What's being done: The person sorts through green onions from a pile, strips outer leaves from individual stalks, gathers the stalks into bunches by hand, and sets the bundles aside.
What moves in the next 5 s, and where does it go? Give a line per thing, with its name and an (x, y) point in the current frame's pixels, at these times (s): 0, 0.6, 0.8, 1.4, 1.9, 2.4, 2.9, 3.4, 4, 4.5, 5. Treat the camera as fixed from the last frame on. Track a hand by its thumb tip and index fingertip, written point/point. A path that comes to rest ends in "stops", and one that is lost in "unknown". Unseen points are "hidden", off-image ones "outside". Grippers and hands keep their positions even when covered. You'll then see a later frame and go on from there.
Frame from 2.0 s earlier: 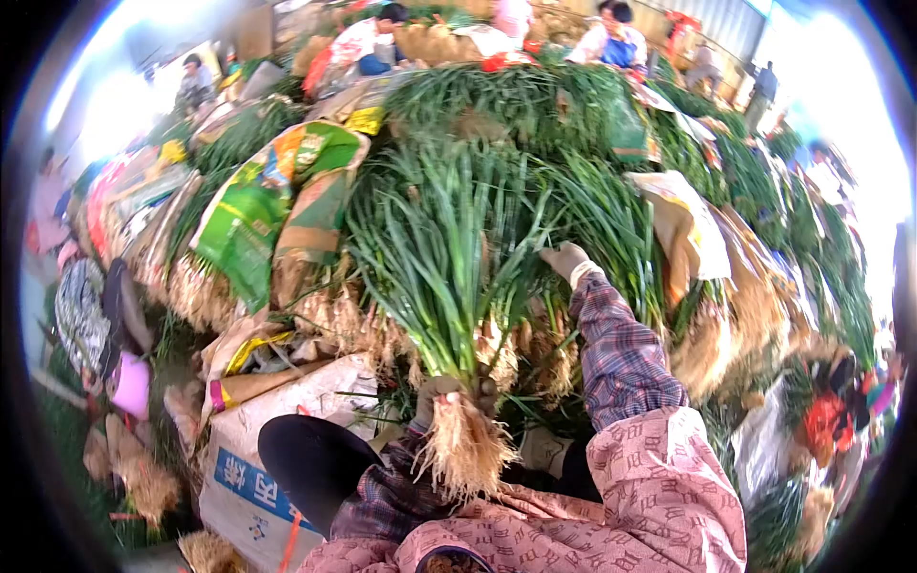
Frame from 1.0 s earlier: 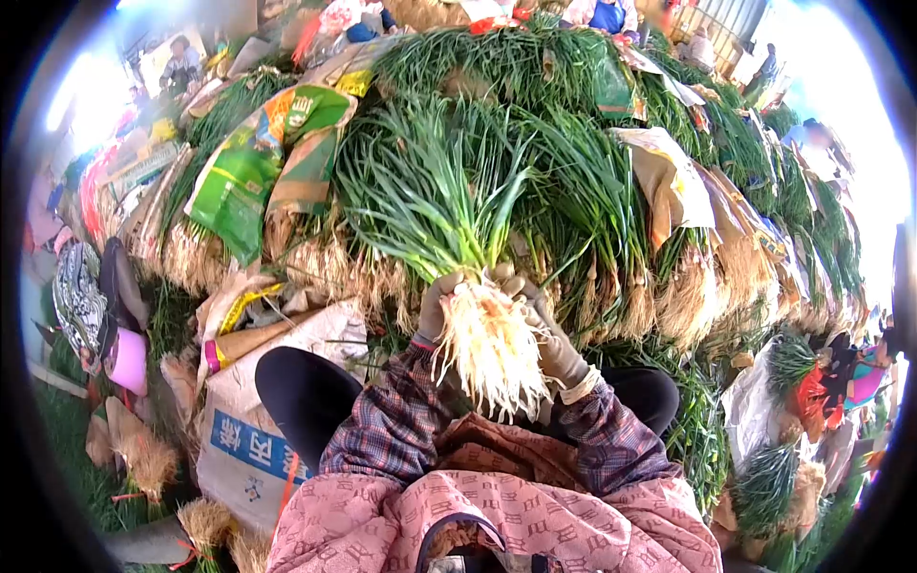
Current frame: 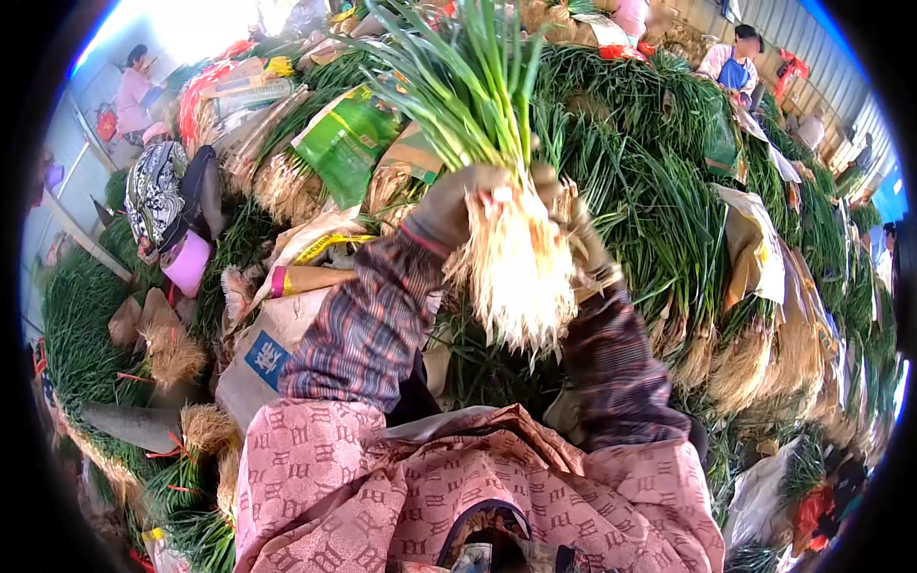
large bunch of green onions: (494, 155) (302, 127) (280, 144) (263, 352) (302, 380) (274, 348) stops
small bunch of green onions: hidden hidden hidden hidden hidden hidden hidden hidden (586, 227) (568, 242) (544, 245)
left hand: (496, 174)/(534, 150) (366, 106)/(374, 101) (342, 136)/(335, 120) (298, 379)/(303, 371) (325, 389)/(327, 390) (265, 321)/(266, 322) (520, 195)/(517, 192) (561, 177)/(555, 175) (575, 215)/(571, 207) (561, 266)/(556, 256) (531, 256)/(548, 273)
right hand: (575, 199)/(537, 194) (464, 173)/(446, 190) (392, 194)/(389, 207) (561, 281)/(558, 290) (554, 297)/(554, 307) (549, 237)/(553, 224) (534, 187)/(550, 188) (614, 192)/(612, 191) (598, 218)/(605, 236) (613, 217)/(631, 224) (563, 226)/(547, 239)

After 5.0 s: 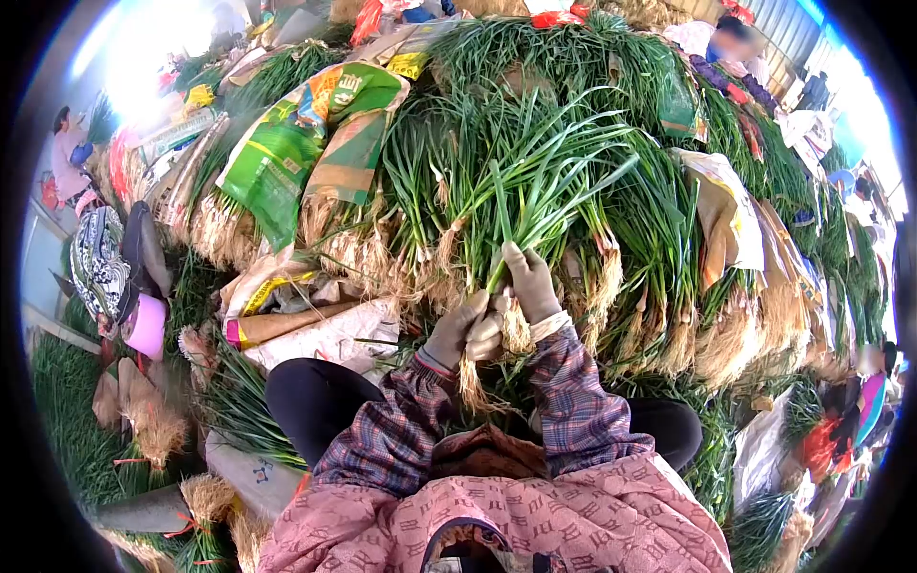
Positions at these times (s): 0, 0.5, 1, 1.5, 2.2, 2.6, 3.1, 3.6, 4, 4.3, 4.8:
small bunch of green onions: (497, 272) (498, 277) (438, 215) (445, 210) (468, 275) (463, 275) (463, 271) (470, 266) (477, 272) (476, 273) (436, 257)
left hand: (483, 294)/(505, 311) (495, 306)/(486, 303) (440, 225)/(430, 218) (456, 230)/(456, 227) (490, 297)/(491, 295) (476, 291)/(483, 298) (482, 298)/(478, 295) (473, 276)/(492, 284) (479, 288)/(499, 298) (496, 300)/(496, 307) (448, 272)/(454, 279)
right hand: (516, 243)/(500, 258) (540, 252)/(530, 256) (572, 223)/(559, 235) (519, 262)/(512, 261) (502, 258)/(502, 264) (548, 264)/(533, 265) (596, 235)/(581, 252) (533, 256)/(508, 264) (521, 243)/(515, 249) (532, 242)/(526, 251) (576, 282)/(561, 300)

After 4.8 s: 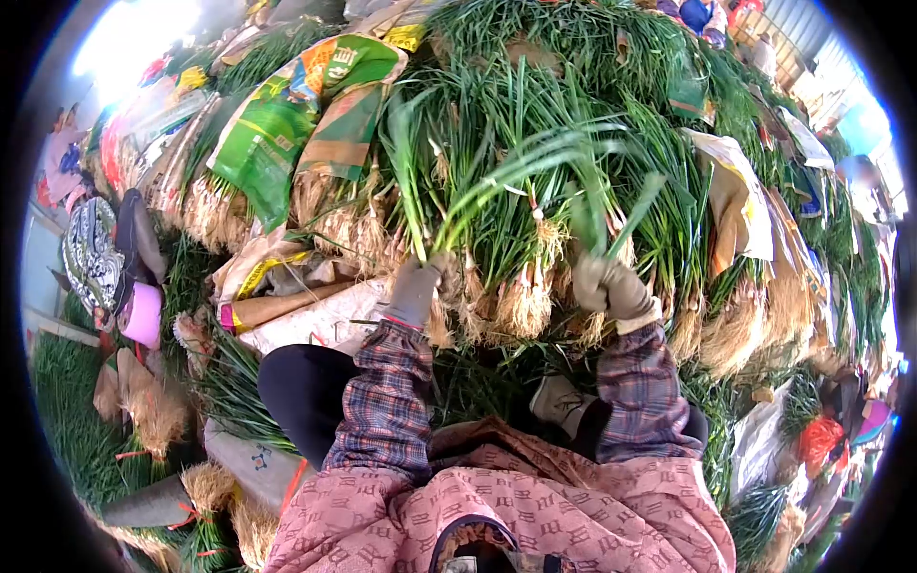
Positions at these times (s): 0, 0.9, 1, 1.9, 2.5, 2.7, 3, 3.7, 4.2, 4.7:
small bunch of green onions: (433, 236) (472, 225) (468, 229) (443, 244) (456, 257) (460, 263) (428, 256) (454, 262) (469, 264) (492, 242)
left hand: (445, 253)/(452, 261) (481, 246)/(502, 241) (482, 253)/(504, 244) (463, 274)/(457, 269) (468, 281)/(480, 293) (473, 289)/(477, 303) (444, 283)/(449, 296) (473, 282)/(477, 295) (487, 295)/(486, 295) (511, 264)/(505, 251)
right hand: (584, 267)/(567, 286) (520, 221)/(517, 251) (508, 208)/(494, 240) (481, 301)/(499, 324) (516, 244)/(487, 280) (491, 249)/(492, 264) (506, 324)/(510, 327) (513, 252)/(496, 258) (518, 239)/(518, 257) (552, 236)/(542, 237)

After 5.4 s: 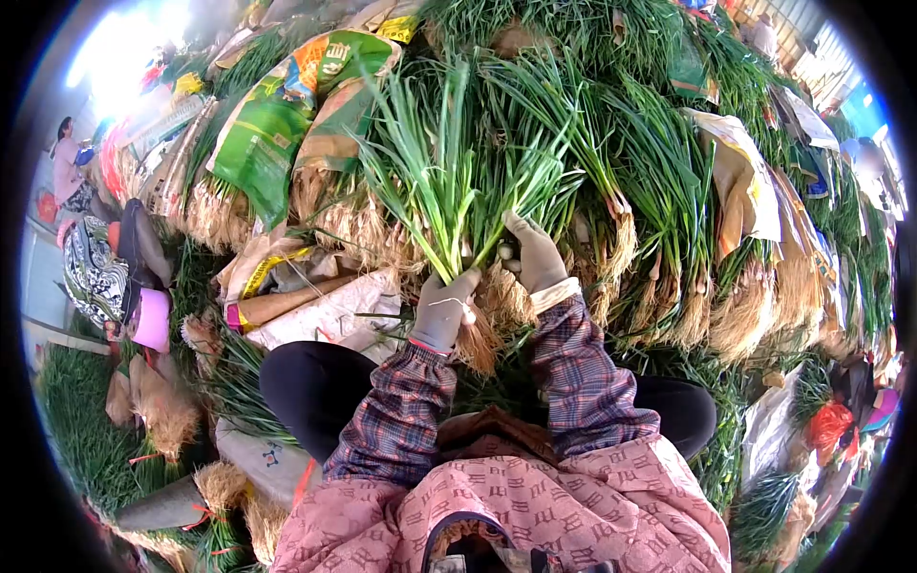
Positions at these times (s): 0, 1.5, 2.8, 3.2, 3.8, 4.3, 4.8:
small bunch of green onions: (453, 246) (417, 248) (492, 190) (504, 225) (487, 241) (492, 248) (491, 247)
left hand: (473, 269)/(474, 275) (419, 278)/(441, 283) (506, 210)/(516, 220) (516, 247)/(525, 253) (511, 277)/(514, 279) (511, 292)/(506, 282) (505, 294)/(504, 291)
right hand: (510, 215)/(496, 227) (548, 236)/(552, 240) (629, 187)/(633, 187) (529, 263)/(538, 256) (535, 225)/(547, 237) (525, 249)/(541, 258) (602, 184)/(600, 200)

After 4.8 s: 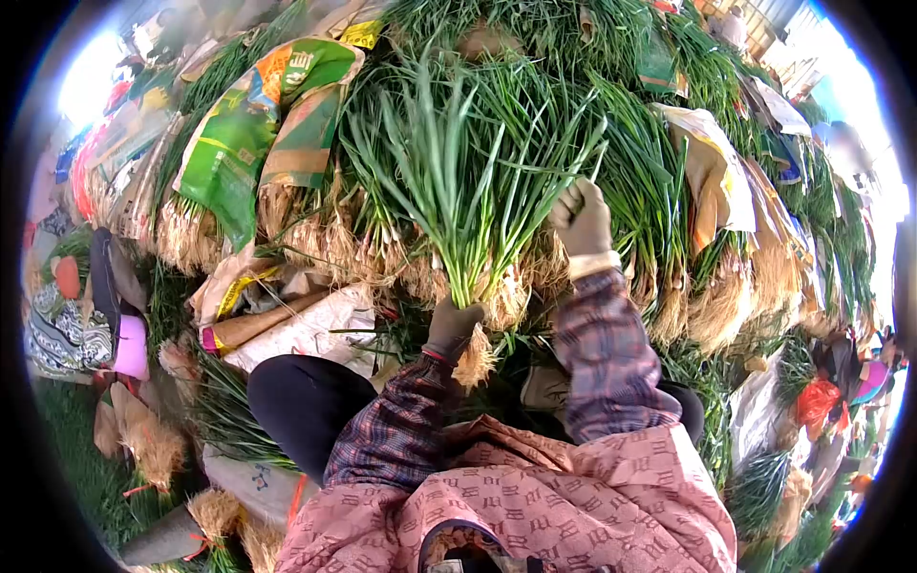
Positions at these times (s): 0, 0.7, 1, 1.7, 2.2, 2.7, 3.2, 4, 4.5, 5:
small bunch of green onions: (463, 258) (452, 250) (462, 245) (481, 214) (480, 227) (494, 234) (488, 246) (482, 235) (441, 241) (408, 232)
left hand: (480, 305)/(479, 301) (448, 288)/(468, 292) (453, 285)/(472, 282) (492, 239)/(501, 243) (490, 261)/(502, 260) (514, 265)/(526, 273) (507, 271)/(516, 282) (500, 271)/(506, 286) (450, 282)/(459, 273) (422, 260)/(442, 227)
right hand: (574, 188)/(573, 205) (485, 255)/(498, 216) (486, 247)/(490, 252) (517, 229)/(520, 238) (543, 211)/(542, 218) (546, 219)/(549, 225) (516, 219)/(524, 231) (531, 201)/(528, 204) (597, 229)/(596, 257) (492, 248)/(522, 232)

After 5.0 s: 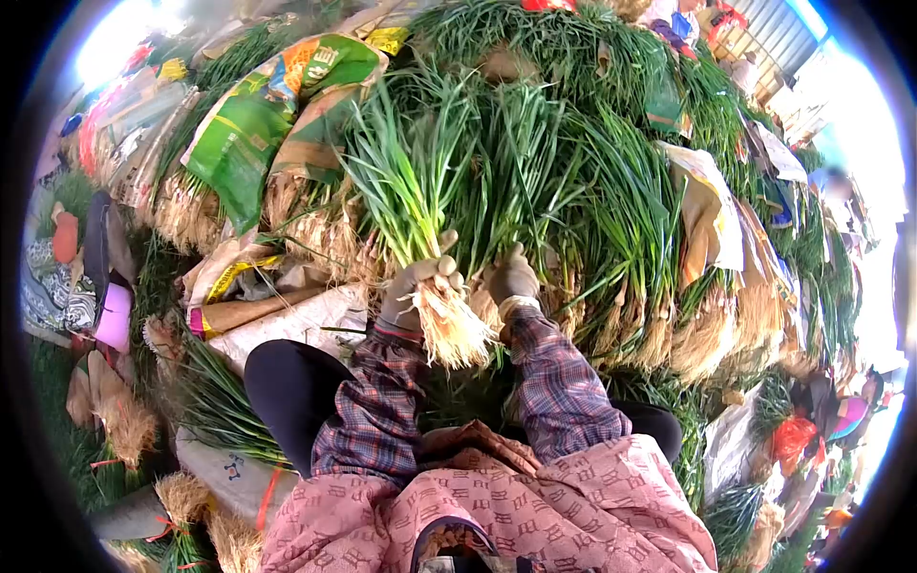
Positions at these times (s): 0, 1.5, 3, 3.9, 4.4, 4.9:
small bunch of green onions: (423, 236) (462, 272) (454, 270) (457, 275) (430, 278) (460, 288)
left hand: (434, 265)/(455, 236) (465, 305)/(477, 299) (444, 317)/(482, 294) (455, 312)/(480, 314) (424, 330)/(460, 292) (467, 317)/(483, 309)
right hand: (494, 263)/(523, 251) (574, 280)/(567, 283) (586, 141)/(570, 139) (614, 218)/(620, 179) (711, 285)/(712, 277) (525, 271)/(526, 275)

